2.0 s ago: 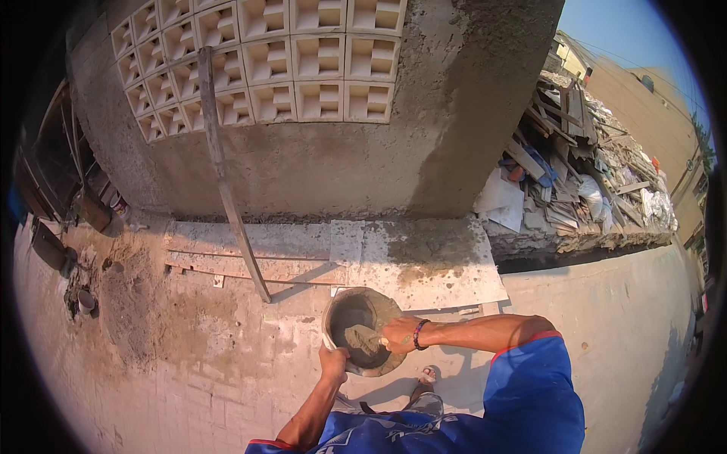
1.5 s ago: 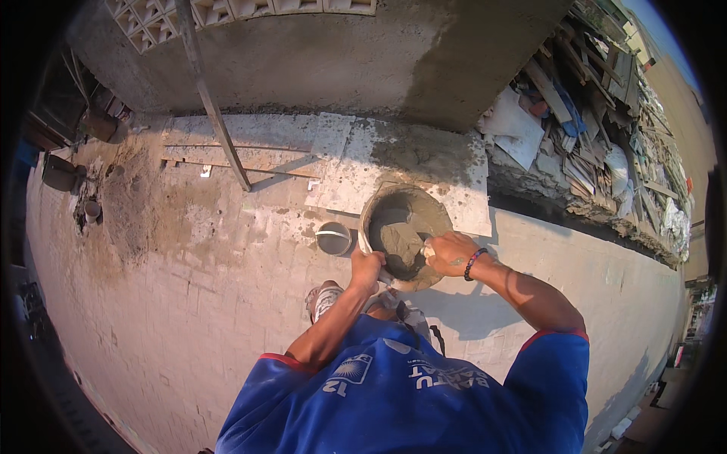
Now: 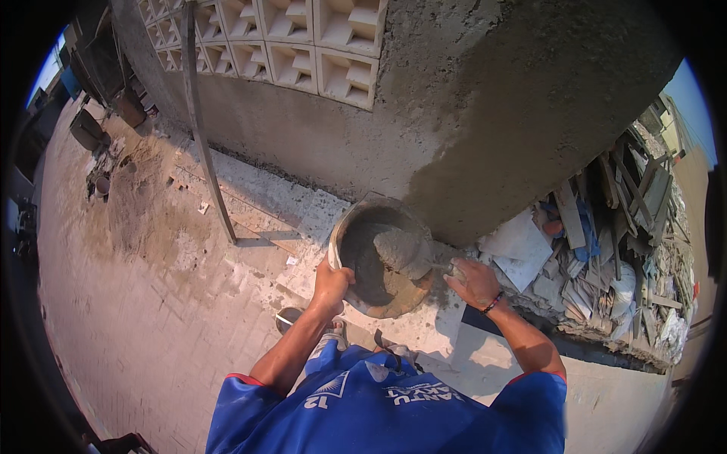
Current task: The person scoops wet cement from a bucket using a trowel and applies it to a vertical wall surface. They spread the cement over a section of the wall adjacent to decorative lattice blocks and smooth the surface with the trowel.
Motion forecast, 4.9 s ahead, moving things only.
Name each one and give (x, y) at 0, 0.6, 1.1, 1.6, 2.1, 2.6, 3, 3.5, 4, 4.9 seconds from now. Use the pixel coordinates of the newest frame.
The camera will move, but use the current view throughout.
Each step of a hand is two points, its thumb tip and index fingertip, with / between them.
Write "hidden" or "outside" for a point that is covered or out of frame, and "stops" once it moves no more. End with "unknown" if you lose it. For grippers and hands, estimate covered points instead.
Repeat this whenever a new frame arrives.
round cement bucket: (382, 259) (400, 292) (384, 316) (396, 267) (373, 223) (351, 220) (340, 231) (357, 239) (382, 215) (328, 211)
wooden-handled trowel: (411, 255) (580, 47) hidden (454, 213) (387, 228) (404, 69) hidden outside (413, 216) (381, 46)
left hand: (350, 278)/(348, 252) (377, 322)/(362, 297) (370, 346)/(351, 329) (374, 288)/(363, 266) (345, 239)/(343, 221) (322, 242)/(315, 214) (317, 256)/(305, 230) (334, 259)/(324, 237) (354, 228)/(350, 206) (304, 226)/(298, 203)
right hand: (447, 281)/(453, 265) (653, 111)/(643, 76) outside (497, 209)/(492, 196) (431, 245)/(430, 234) (485, 90)/(485, 60) unknown

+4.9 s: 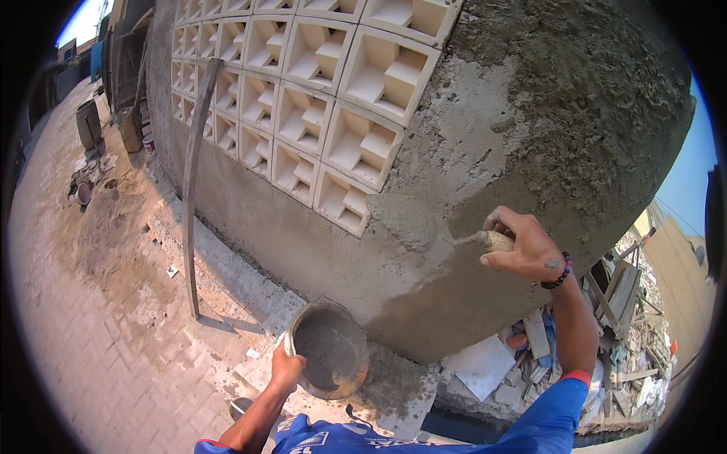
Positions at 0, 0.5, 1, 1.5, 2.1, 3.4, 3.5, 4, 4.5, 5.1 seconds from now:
round cement bucket: (327, 351) (311, 352) (316, 347) (305, 359) (286, 360) (273, 364) (274, 363) (274, 361) (286, 356) (287, 358)
wooden-handled trowel: (423, 228) (512, 63) (446, 156) (491, 69) (468, 63) (483, 37) (513, 14) (503, 60) (473, 79) (508, 95)
left hand: (302, 362)/(297, 336) (287, 364)/(282, 340) (292, 357)/(288, 335) (282, 370)/(276, 346) (265, 372)/(259, 349) (254, 377)/(247, 353) (255, 375)/(249, 352) (254, 374)/(248, 351) (266, 368)/(260, 346) (267, 368)/(262, 347)
right hand: (486, 263)/(489, 231) (537, 96)/(534, 97) (484, 164)/(486, 145) (532, 93)/(536, 77) (489, 113)/(481, 106) (527, 71)/(530, 59) (533, 71)/(525, 61) (508, 104)/(506, 100) (502, 120)/(507, 100) (537, 130)/(540, 114)

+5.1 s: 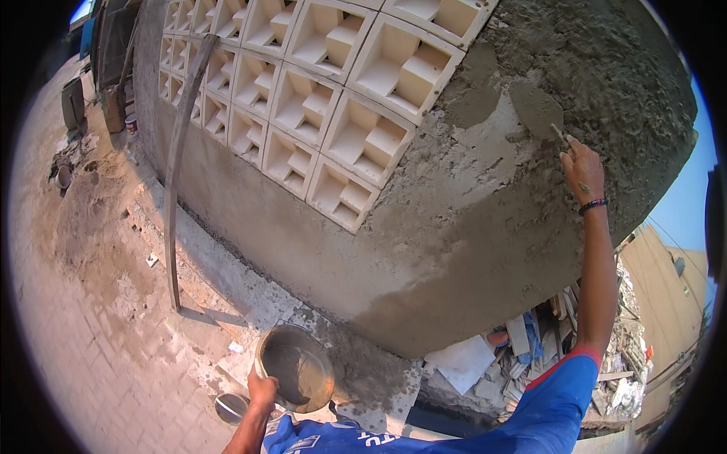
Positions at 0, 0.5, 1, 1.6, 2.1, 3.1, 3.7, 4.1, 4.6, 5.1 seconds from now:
round cement bucket: (294, 369) (322, 355) (348, 334) (336, 343) (312, 355) (307, 358) (294, 359) (281, 357) (283, 357) (287, 357)
wooden-handled trowel: (542, 115) (381, 341) (368, 342) (445, 235) (508, 109) (524, 98) (489, 106) (458, 123) (460, 108) (500, 85)
left hand: (275, 381)/(267, 359) (299, 368)/(294, 343) (321, 351)/(315, 325) (311, 357)/(305, 330) (290, 369)/(281, 345) (287, 371)/(278, 346) (272, 376)/(266, 352) (261, 370)/(254, 348) (263, 370)/(255, 348) (267, 371)/(260, 349)
right hand: (565, 155)/(569, 138) (415, 349)/(416, 341) (401, 360)/(403, 348) (495, 267)/(498, 241) (541, 141)/(536, 136) (559, 130)/(565, 112) (495, 148)/(492, 143) (503, 162)/(501, 147) (497, 128)/(501, 118) (532, 123)/(540, 110)

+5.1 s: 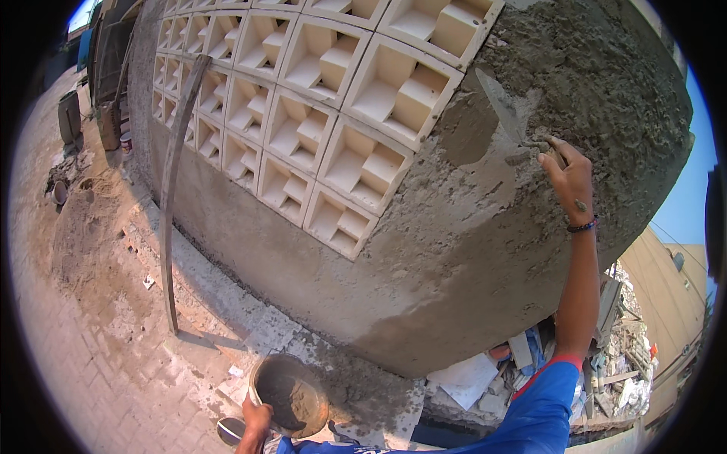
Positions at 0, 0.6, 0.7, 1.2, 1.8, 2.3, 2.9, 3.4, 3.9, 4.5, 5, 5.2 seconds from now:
round cement bucket: (289, 395) (280, 397) (277, 393) (283, 389) (291, 396) (287, 398) (317, 405) (346, 389) (351, 393) (324, 402) (310, 397) (309, 397)
wooden-handled trowel: (507, 115) (498, 144) (498, 142) (455, 151) (543, 89) (561, 57) (374, 381) (368, 398) (431, 340) (577, 92) (530, 124) (533, 115)
left hand: (268, 409)/(260, 387) (260, 410)/(251, 390) (259, 408)/(251, 386) (263, 401)/(254, 380) (270, 408)/(270, 416) (267, 413)/(266, 418) (298, 420)/(290, 400) (324, 407)/(317, 384) (326, 412)/(317, 387) (302, 418)/(289, 395) (283, 410)/(285, 406) (286, 408)/(286, 413)
right hand: (541, 156)/(548, 140) (492, 186)/(488, 177) (500, 186)/(497, 176) (492, 166)/(496, 155) (585, 129)/(590, 108) (571, 104)/(560, 98) (412, 379)/(407, 368) (397, 403)/(394, 394) (475, 357)/(473, 334) (613, 138)/(591, 127) (575, 145)/(570, 124) (574, 131)/(571, 112)

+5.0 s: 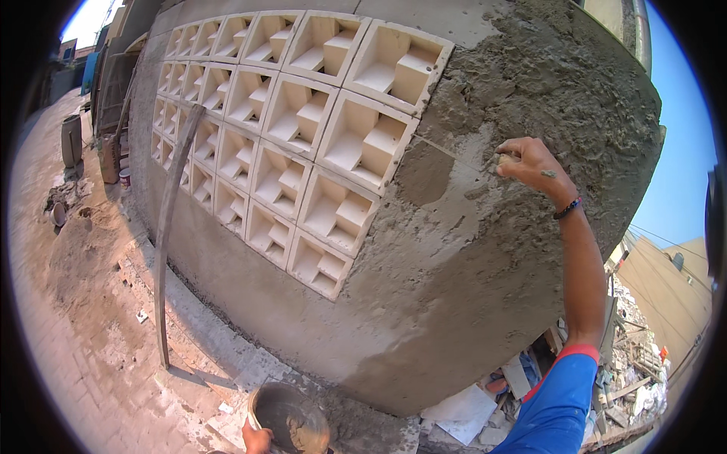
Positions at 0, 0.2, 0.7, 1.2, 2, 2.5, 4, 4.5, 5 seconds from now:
round cement bucket: (289, 420) (289, 422) (286, 421) (283, 420) (267, 422) (267, 420) (315, 436) (351, 428) (352, 415)
wooden-handled trowel: (460, 159) (464, 150) (487, 104) (513, 49) (453, 109) (465, 72) (375, 415) (367, 438) (384, 403)
left hand: (261, 430)/(264, 427) (266, 430)/(266, 436) (265, 430)/(265, 437) (261, 433)/(263, 435) (246, 432)/(246, 436) (245, 432)/(246, 435) (295, 449)/(287, 430) (330, 443)/(324, 423) (328, 429)/(320, 404)
right hand: (503, 169)/(501, 151) (503, 157)/(502, 140) (529, 112)/(531, 99) (546, 95)/(541, 86) (490, 125)/(492, 108) (504, 81)/(506, 68) (410, 411)/(405, 403) (393, 438)/(388, 429) (428, 411)/(423, 395)

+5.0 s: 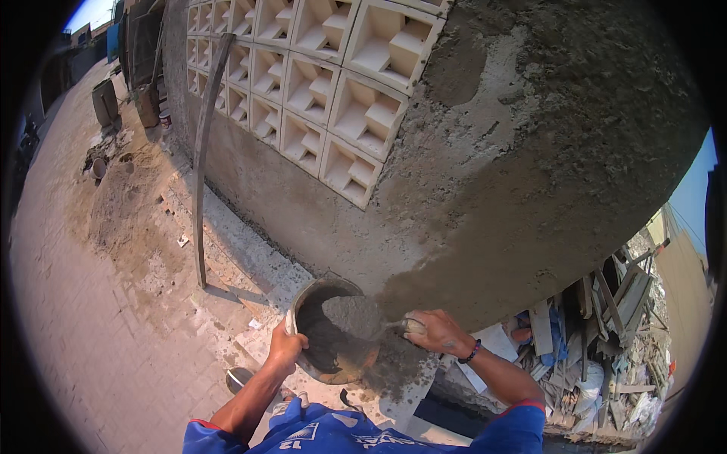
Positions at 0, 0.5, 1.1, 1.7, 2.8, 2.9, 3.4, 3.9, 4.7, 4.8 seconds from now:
round cement bucket: (334, 331) (304, 350) (305, 353) (339, 346) (320, 326) (312, 327) (311, 339) (350, 358) (372, 345) (372, 345)
wooden-handled trowel: (363, 319) outside outside (381, 338) (416, 152) (461, 4) hidden (465, 276) (373, 355) (374, 354)
left hand: (305, 343)/(304, 316) (276, 362)/(271, 335) (278, 366)/(281, 376) (315, 355)/(314, 336) (290, 338)/(288, 312) (282, 342)/(279, 316) (277, 352)/(277, 361) (322, 368)/(321, 347) (343, 350)/(345, 326) (343, 349)/(345, 326)
right hand: (410, 337)/(408, 317) (576, 50)/(574, 34) (629, 33)/(624, 44) (413, 348)/(411, 337) (499, 191)/(503, 160) (559, 59)/(557, 48) unknown

